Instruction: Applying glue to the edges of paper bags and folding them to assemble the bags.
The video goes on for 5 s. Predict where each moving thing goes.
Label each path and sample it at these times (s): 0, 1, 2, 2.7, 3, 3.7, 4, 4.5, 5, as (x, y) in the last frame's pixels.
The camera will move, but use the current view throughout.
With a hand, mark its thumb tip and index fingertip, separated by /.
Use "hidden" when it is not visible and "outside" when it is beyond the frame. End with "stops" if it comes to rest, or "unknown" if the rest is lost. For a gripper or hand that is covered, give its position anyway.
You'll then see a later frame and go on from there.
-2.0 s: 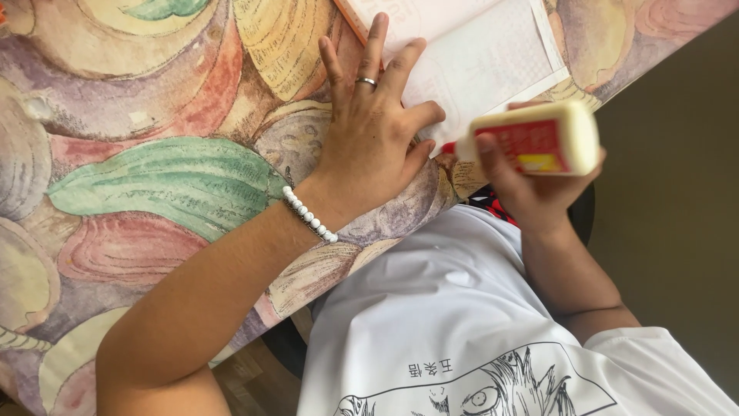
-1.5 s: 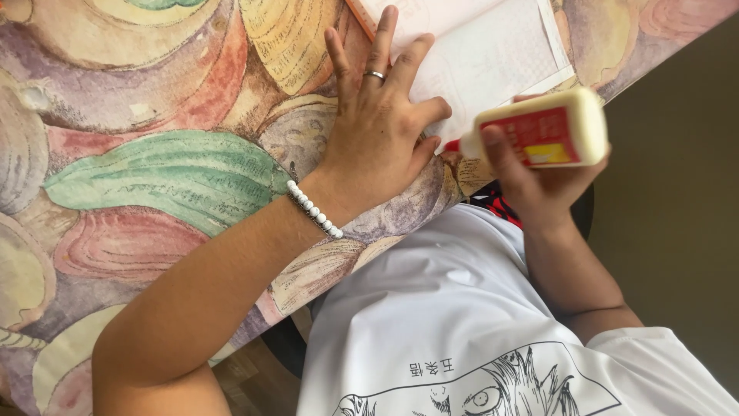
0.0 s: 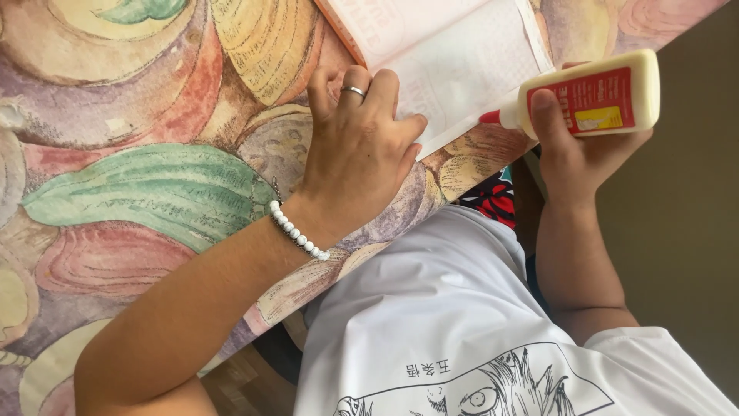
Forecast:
white glue bottle with red nozzle: (581, 101) (675, 60) outside stops
orange and white Waffle Haus paper bag: (430, 49) (434, 45) (447, 84) (451, 244) (440, 250) (493, 144) (486, 166) (483, 153) (474, 147)
left hand: (418, 145)/(408, 137) (416, 144)/(413, 132) (408, 168)/(410, 159) (371, 108)/(384, 135) (441, 197)/(441, 207) (443, 178)/(442, 116) (451, 153)/(457, 131) (442, 138)/(449, 116) (454, 139)/(447, 90)
right hand: (554, 80)/(581, 72) (651, 36)/(691, 43) (488, 40)/outside (524, 235)/(497, 219) (492, 249)/(473, 239) (524, 130)/(653, 11) (503, 130)/(628, 11) (545, 130)/(544, 87) (533, 112)/(545, 60)

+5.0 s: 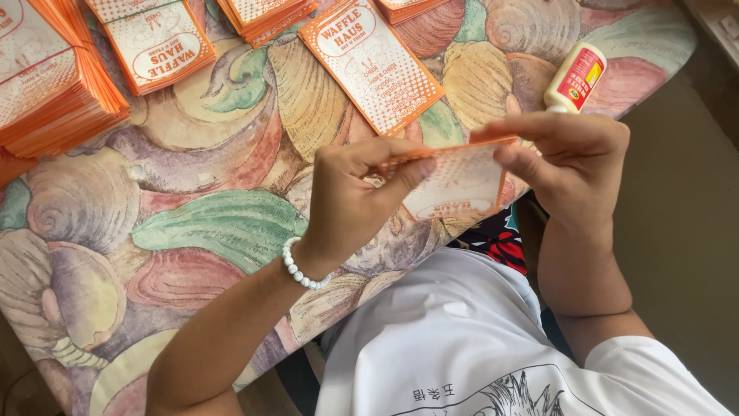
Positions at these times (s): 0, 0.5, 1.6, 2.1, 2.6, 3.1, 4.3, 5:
orange and white Waffle Haus paper bag: (456, 179) (471, 169) (463, 157) (431, 194) (439, 186) (437, 188) hidden hidden
orange and white Waffle Haus paper bag: (369, 61) (369, 61) (369, 61) (369, 61) (369, 61) (369, 61) (369, 61) (423, 54)
left hand: (439, 171)/(433, 141) (415, 152)/(418, 125) (390, 138)/(393, 141) (421, 240)/(399, 183) (393, 253)/(384, 194) (389, 254)/(387, 195) (379, 217)/(367, 170) (392, 182)/(378, 131)
right hand: (496, 154)/(502, 121) (510, 159)/(549, 85) (517, 107)/(563, 52) (431, 150)/(428, 143) (466, 123)/(459, 122) (443, 147)/(442, 154) unknown

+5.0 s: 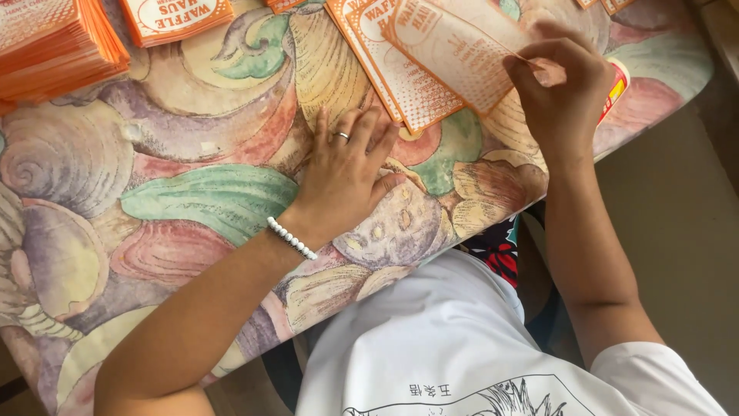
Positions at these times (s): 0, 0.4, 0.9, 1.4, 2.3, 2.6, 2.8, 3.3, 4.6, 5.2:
white glue bottle with red nozzle: (614, 88) (614, 88) (614, 88) (655, 105) (493, 197) (529, 179) (487, 206) (497, 206) (532, 169) (557, 159)
orange and white Waffle Haus paper bag: (460, 46) (427, 99) (448, 112) (447, 115) (439, 122) (439, 122) (439, 123) (438, 124) (446, 119) (450, 118)
left hand: (405, 176)/(398, 122) (401, 180)/(418, 150) (409, 202)/(416, 177) (412, 216)/(419, 195) (405, 221)/(420, 207) stops
right hand: (505, 61)/(517, 64) (436, 174)/(450, 132) (623, 83)/(651, 75) (619, 101)/(625, 97) (470, 197)/(502, 186) (511, 176)/(567, 177) (471, 199)/(491, 192) (484, 199)/(534, 196) (526, 153)/(533, 161) (550, 142)/(556, 155)

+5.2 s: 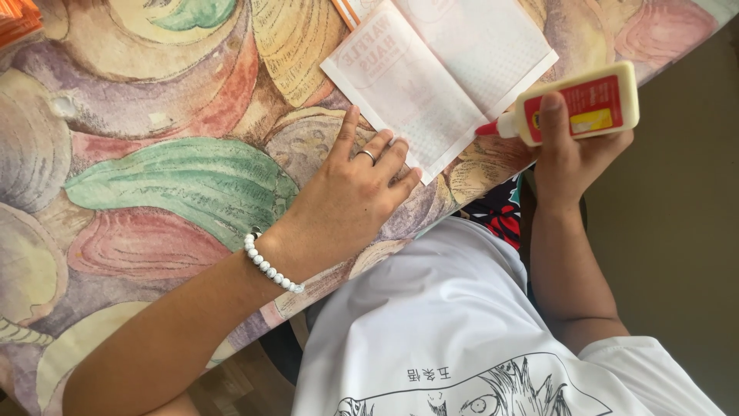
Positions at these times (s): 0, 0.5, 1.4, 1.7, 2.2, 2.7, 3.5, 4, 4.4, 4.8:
white glue bottle with red nozzle: (572, 107) (640, 90) (652, 106) (560, 143) (536, 144) (534, 144) (523, 145) (559, 134) (599, 113) (626, 102)
orange and white Waffle Haus paper bag: (440, 65) (440, 65) (441, 48) (436, 60) stops
left hand: (388, 191)/(413, 172) (401, 191)/(422, 172) (464, 130)/(448, 117) (422, 167)/(407, 161) (413, 166)/(403, 157) stops
right hand: (558, 86)/(565, 103) (628, 70)/(626, 86) (619, 98)/(627, 102) (520, 137)/(544, 126) (489, 140)/(517, 137) (491, 139)/(533, 141) (500, 129)/(524, 136) (538, 116)/(564, 123) (572, 96)/(598, 110) (598, 88)/(650, 97)

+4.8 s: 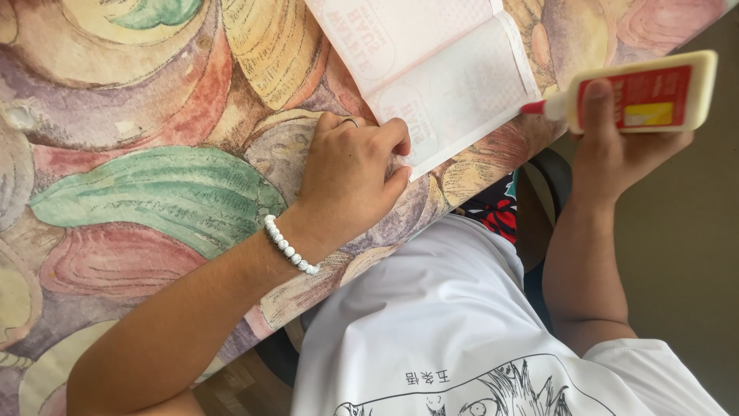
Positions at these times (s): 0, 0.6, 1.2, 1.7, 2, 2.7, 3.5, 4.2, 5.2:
white glue bottle with red nozzle: (634, 97) (671, 76) (602, 10) outside stops
orange and white Waffle Haus paper bag: (428, 58) (430, 56) (451, 76) (445, 80) (444, 91) (513, 141) (518, 136) (471, 132) (461, 146)
left hand: (408, 167)/(399, 157) (408, 166)/(399, 157) (403, 147)/(409, 142) (400, 153)/(417, 129) (389, 151)/(414, 132) (323, 79)/(341, 136) (435, 157)/(445, 143) (425, 120)/(423, 85) (401, 139)/(401, 112)
right hand: (602, 80)/(658, 89) (651, 60)/(685, 76) (584, 8)/(634, 6) (474, 58)/outside (455, 69)/outside (541, 95)/(542, 94) (725, 91)/outside (499, 108)/(564, 27) (561, 96)/(562, 81)

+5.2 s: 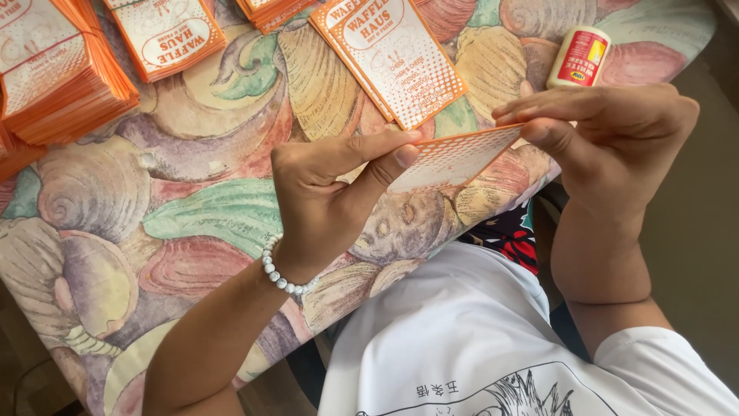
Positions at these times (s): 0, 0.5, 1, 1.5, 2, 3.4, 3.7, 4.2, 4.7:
orange and white Waffle Haus paper bag: (454, 158) (440, 158) (446, 151) (439, 108) (457, 159) (452, 154) (460, 174) (432, 184) (454, 179)
left hand: (411, 151)/(410, 135) (409, 152)/(411, 133) (400, 147)/(399, 137) (357, 121)/(359, 103) (382, 124)/(378, 89) (389, 128)/(390, 124) (396, 151)/(388, 131) (424, 232)/(418, 185) (409, 244)/(404, 183)
right hand: (520, 123)/(524, 115) (484, 129)/(494, 123) (498, 122)/(497, 79) (513, 132)/(537, 64) (505, 158)/(525, 66) (518, 107)/(564, 46) (491, 114)/(499, 85) (441, 162)/(437, 155) (484, 128)/(476, 125)

